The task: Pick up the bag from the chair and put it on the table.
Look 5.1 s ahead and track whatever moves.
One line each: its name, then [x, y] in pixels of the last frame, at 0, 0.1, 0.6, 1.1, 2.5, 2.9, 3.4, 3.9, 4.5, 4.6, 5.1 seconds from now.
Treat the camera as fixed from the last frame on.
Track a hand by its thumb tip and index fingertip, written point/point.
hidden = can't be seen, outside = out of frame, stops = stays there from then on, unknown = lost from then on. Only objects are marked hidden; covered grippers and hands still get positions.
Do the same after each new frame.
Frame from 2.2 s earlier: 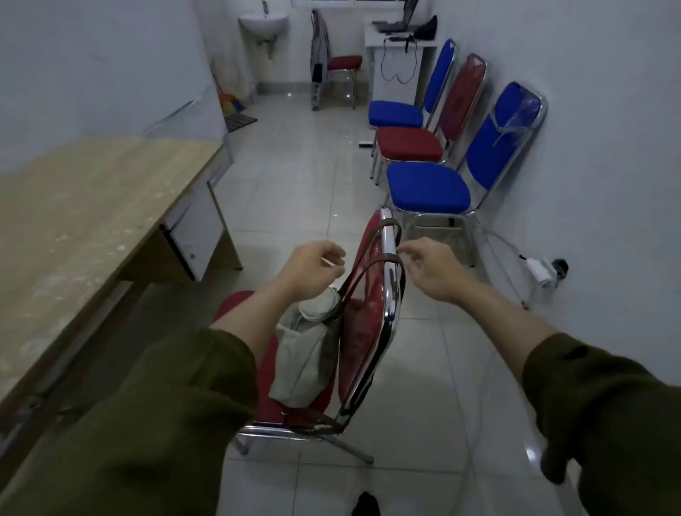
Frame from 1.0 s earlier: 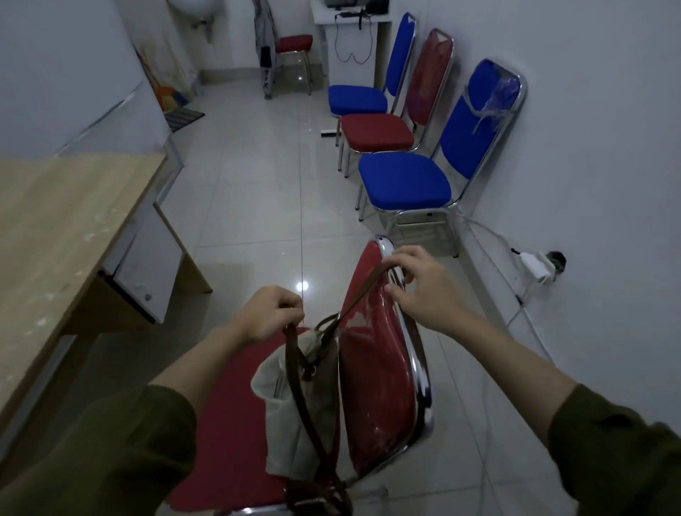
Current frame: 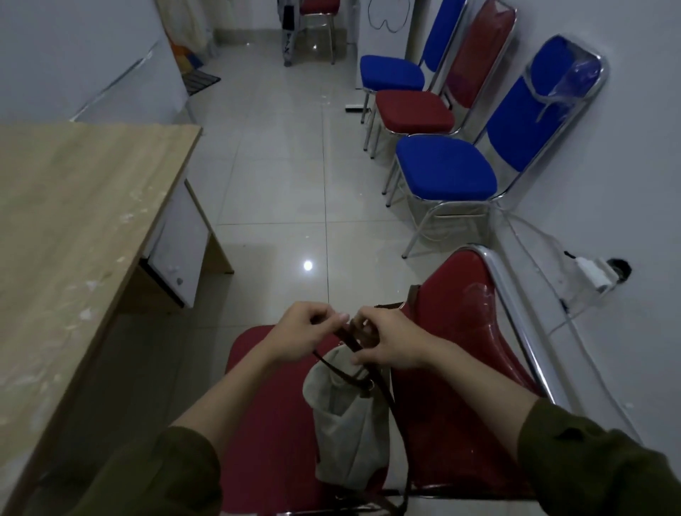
beige canvas bag with brown straps: [350, 418] [348, 421] [357, 424] [351, 406] outside hidden hidden hidden hidden hidden outside
left hand: [348, 315]/[343, 333] [357, 322]/[359, 332] [374, 355]/[402, 352] [402, 376]/[390, 369] unknown
right hand: [349, 361]/[353, 338] [357, 358]/[370, 350] [434, 357]/[453, 351] [440, 272]/[434, 268] outside unknown

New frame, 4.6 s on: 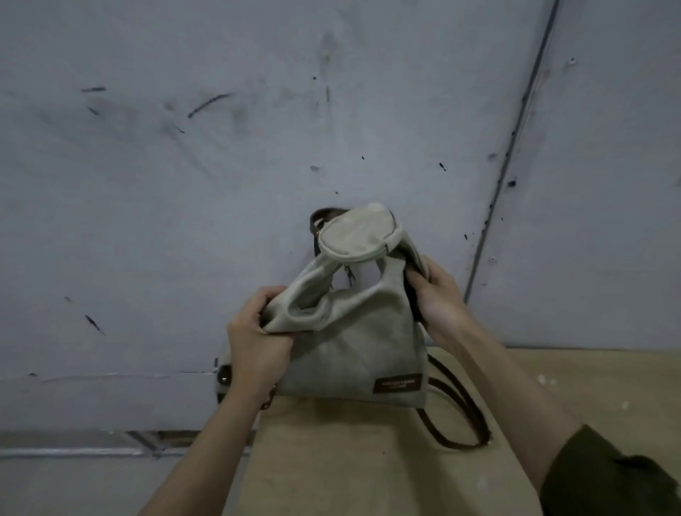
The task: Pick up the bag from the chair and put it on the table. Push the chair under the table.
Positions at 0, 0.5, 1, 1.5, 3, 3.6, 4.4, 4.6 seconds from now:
beige canvas bag with brown straps: [343, 325] [397, 341] [353, 304] [321, 282] [369, 350] [357, 366] stops
left hand: [296, 321]/[297, 297] [354, 334]/[345, 316] [312, 306]/[295, 294] [281, 291]/[265, 274] [355, 382]/[316, 314] outside unknown
right hand: [406, 264]/[387, 258] [468, 400]/[483, 380] [433, 342]/[406, 336] [398, 346]/[369, 333] [441, 477]/[424, 455] outside unknown

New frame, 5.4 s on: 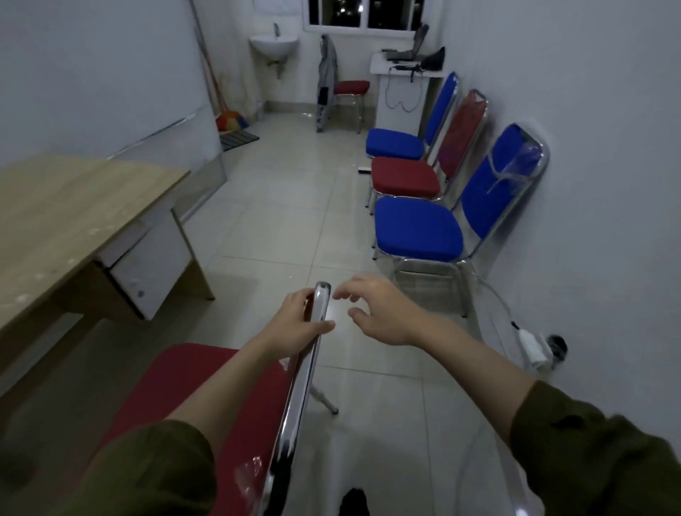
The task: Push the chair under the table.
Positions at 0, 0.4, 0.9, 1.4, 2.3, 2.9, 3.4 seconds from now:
red padded chair with chrome frame: [250, 436] [251, 426] [260, 416] [258, 416] [128, 416] [52, 423] [24, 422]
left hand: [334, 319]/[324, 291] [338, 314]/[319, 284] [336, 325]/[297, 328] [310, 400]/[291, 398] [106, 397]/[74, 400] outside outside
right hand: [350, 305]/[333, 294] [333, 293]/[314, 293] [328, 301]/[314, 296] [316, 334]/[302, 322] [157, 340]/[140, 319] [18, 337]/[5, 316] outside

